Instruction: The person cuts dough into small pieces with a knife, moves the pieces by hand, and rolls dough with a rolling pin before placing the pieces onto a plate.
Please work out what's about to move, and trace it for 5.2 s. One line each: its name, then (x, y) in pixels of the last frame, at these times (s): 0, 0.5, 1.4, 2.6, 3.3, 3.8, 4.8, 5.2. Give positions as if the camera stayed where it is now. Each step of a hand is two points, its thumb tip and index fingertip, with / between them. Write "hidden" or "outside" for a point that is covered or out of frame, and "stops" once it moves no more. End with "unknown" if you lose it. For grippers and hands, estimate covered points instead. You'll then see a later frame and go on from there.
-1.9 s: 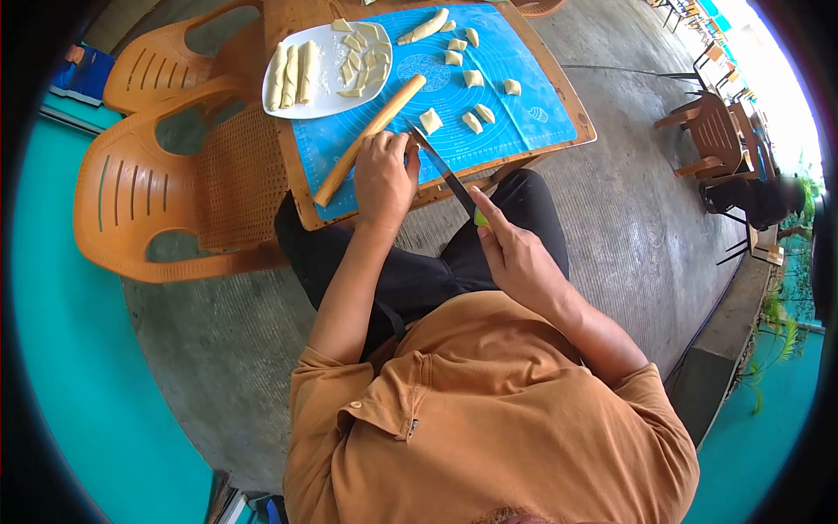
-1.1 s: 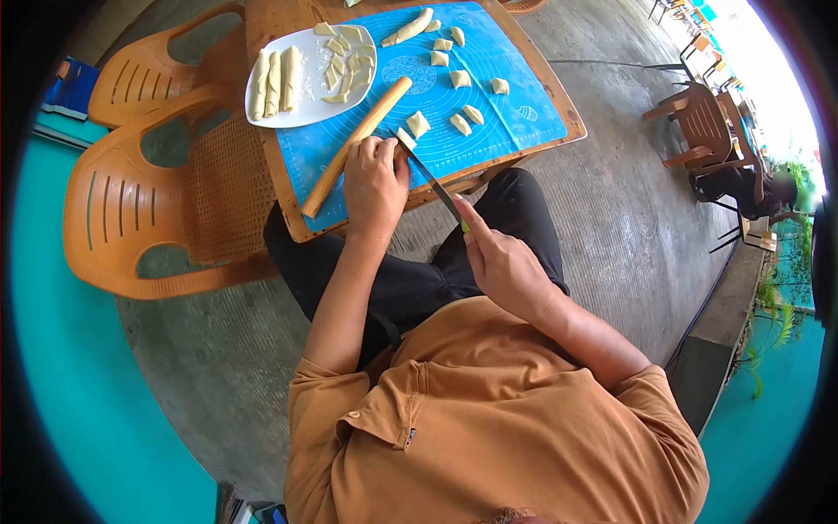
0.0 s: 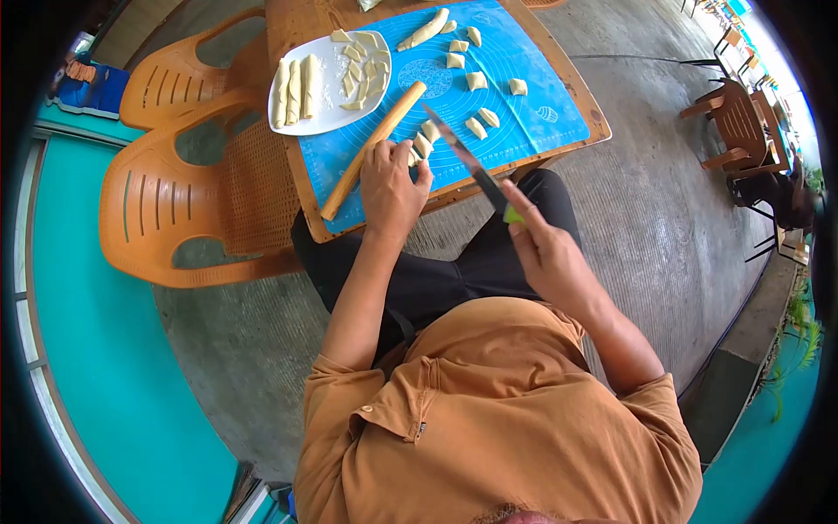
green-handled kitchen knife: (481, 176) (582, 110) (566, 85) (570, 90) stops
small cut dough piece: (411, 157) (412, 157) (417, 151) (355, 95) hidden hidden (339, 38) (339, 38)
wedge-shaped dough piece: (423, 145) (423, 145) (425, 145) (410, 156) stops
left hand: (421, 158)/(408, 144) (421, 155)/(407, 146) (431, 151)/(420, 134) (348, 95)/(351, 84) (334, 45)/(325, 37) (332, 43)/(323, 41) (433, 86)/(422, 79) (489, 136)/(477, 109)
right hand: (514, 227)/(511, 175) (589, 132)/(603, 104) (573, 107)/(589, 84) (543, 92)/(548, 74) (544, 94)/(546, 81) stops

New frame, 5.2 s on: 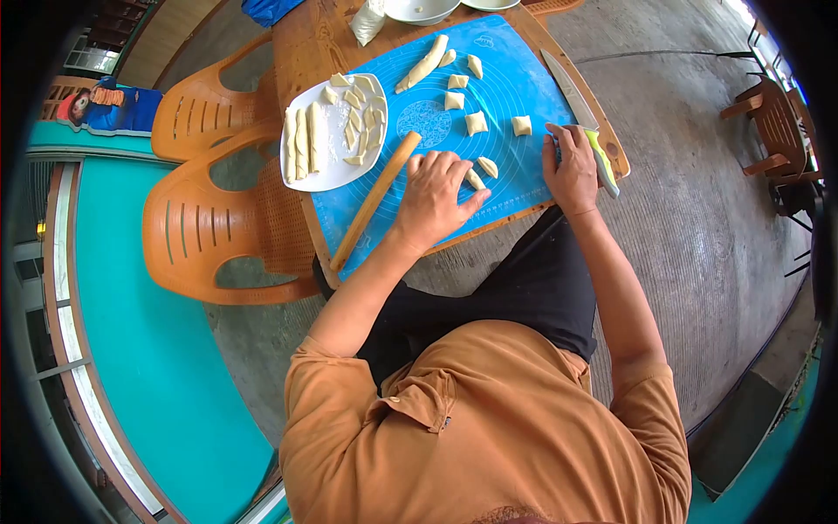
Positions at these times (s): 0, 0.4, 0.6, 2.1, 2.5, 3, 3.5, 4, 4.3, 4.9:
small oblong dough piece: (487, 166) (489, 167) (490, 167) hidden hidden (338, 104) stops
small oblong dough piece: (474, 179) (474, 179) (474, 179) (474, 179) (474, 179) (474, 179) (474, 179) (474, 179) (476, 181) (410, 143)
left hand: (483, 192)/(470, 163) (483, 170)/(494, 153) (485, 170)/(490, 157) (342, 101)/(325, 97) (339, 108)/(332, 98) (346, 103)/(335, 96) (394, 112)/(384, 102) (482, 186)/(465, 167) (484, 187)/(468, 170) (425, 149)/(405, 135)

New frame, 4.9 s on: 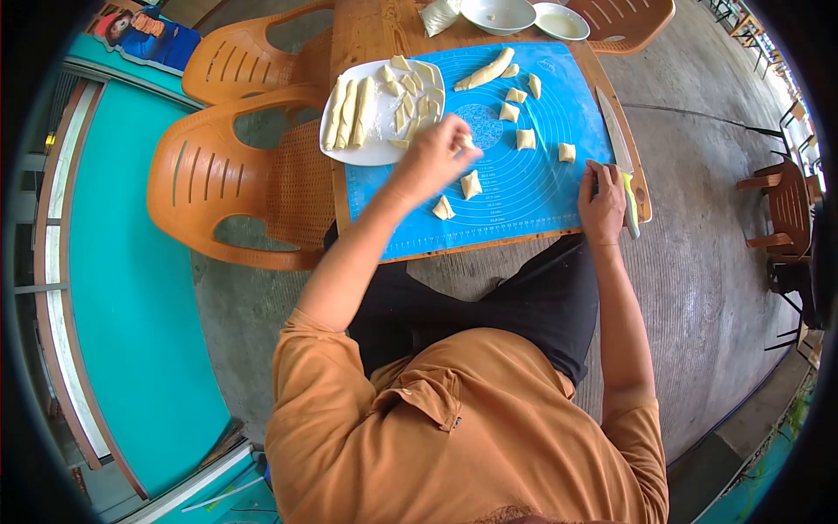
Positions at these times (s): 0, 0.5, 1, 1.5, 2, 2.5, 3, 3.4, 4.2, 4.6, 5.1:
green-handled kitchen knife: (621, 157) (621, 157) (621, 157) (621, 157) (621, 157) (621, 157) (622, 156) (625, 159) (616, 189) (598, 203) (591, 210)
small oblong dough piece: (465, 141) (380, 91) (379, 90) (383, 93) stops
left hand: (479, 151)/(462, 132) (395, 89)/(375, 81) (390, 88)/(383, 85) (404, 99)/(395, 92) (463, 187)/(457, 169) (477, 196)/(469, 177) (549, 170)/(545, 147) (561, 160)/(567, 134) (567, 159)/(572, 133) (563, 158)/(561, 140) (558, 170)/(556, 158)
right hand: (588, 167)/(590, 160) (588, 167)/(590, 160) (588, 167)/(590, 160) (589, 167)/(590, 160) (589, 167)/(590, 159) (599, 163)/(604, 151) (616, 177)/(631, 164) (623, 177)/(634, 163) (617, 208)/(618, 198) (600, 232)/(602, 216) (594, 240)/(597, 221)

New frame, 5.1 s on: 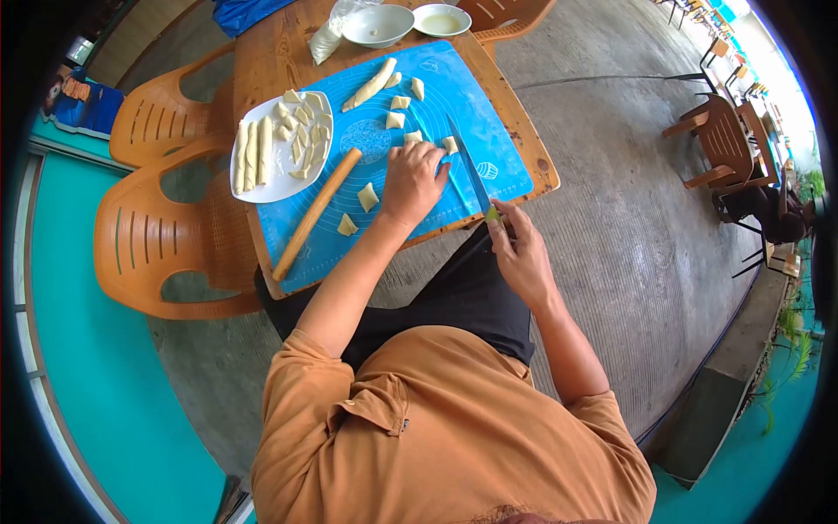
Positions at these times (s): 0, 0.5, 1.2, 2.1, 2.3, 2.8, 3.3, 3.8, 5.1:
green-handled kitchen knife: (481, 191) (487, 184) (504, 187) (508, 174) (509, 177) (511, 176) (518, 169) (508, 174) (508, 176)
left hand: (448, 162)/(443, 152) (456, 157)/(438, 147) (449, 151)/(441, 142) (439, 143)/(436, 122) (437, 143)/(441, 122) (437, 142)/(441, 125) (416, 141)/(408, 124) (409, 162)/(403, 152) (440, 127)/(440, 124)
right hand: (492, 219)/(494, 200) (507, 215)/(507, 199) (526, 214)/(523, 197) (536, 196)/(527, 177) stops

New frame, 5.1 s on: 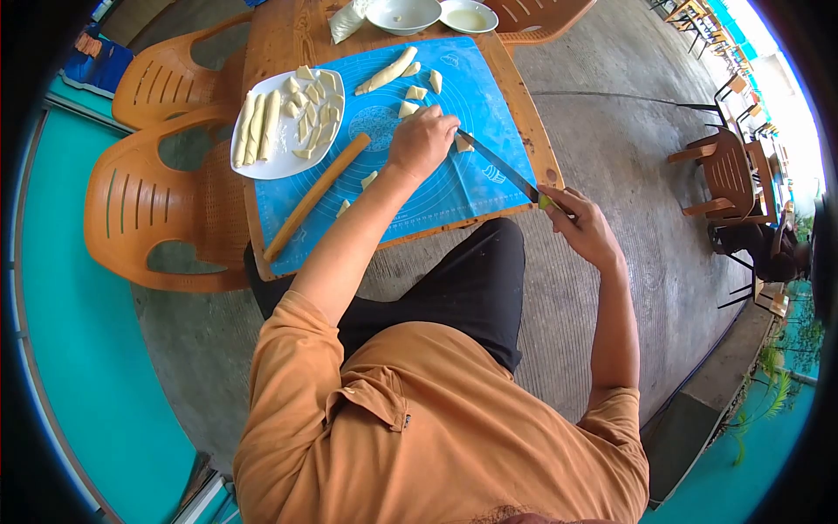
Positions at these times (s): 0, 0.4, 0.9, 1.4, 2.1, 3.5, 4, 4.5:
green-handled kitchen knife: (521, 183) (525, 174) (522, 147) (518, 142) (518, 142) (470, 223) stops
pillow-shaped dough piece: (463, 143) (463, 143) hidden hidden (435, 170) (430, 170) stops
left hand: (455, 123)/(455, 120) (455, 129)/(451, 114) (470, 154)/(471, 127) (473, 147)/(480, 121) (442, 178)/(434, 147) (431, 176)/(424, 165) stops
right hand: (548, 204)/(540, 184) (549, 201)/(542, 181) (529, 171)/(531, 154) (525, 167)/(528, 153) (526, 168)/(528, 153) (491, 259)/(488, 236) stops

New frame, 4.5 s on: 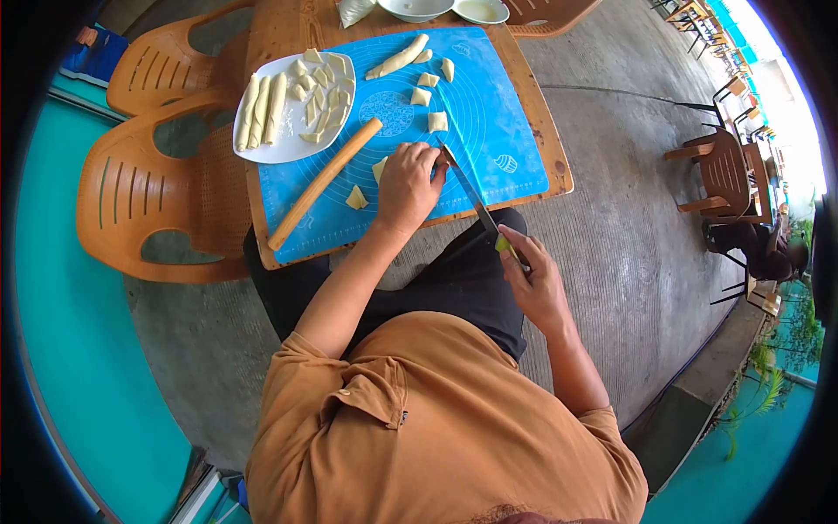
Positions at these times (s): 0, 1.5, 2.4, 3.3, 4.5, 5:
green-handled kitchen knife: (483, 214) (479, 215) (482, 214) (479, 210) (516, 183) (514, 190)
small cut dough piece: hidden hidden hidden hidden (340, 109) (295, 102)
left hand: (446, 162)/(438, 155) (441, 163)/(437, 149) (442, 161)/(437, 152) (445, 165)/(434, 148) (349, 114)/(337, 101) (300, 103)/(289, 94)
right hand: (504, 249)/(501, 226) (494, 250)/(492, 222) (498, 249)/(497, 219) (499, 244)/(495, 221) (528, 223)/(526, 195) (525, 229)/(524, 200)

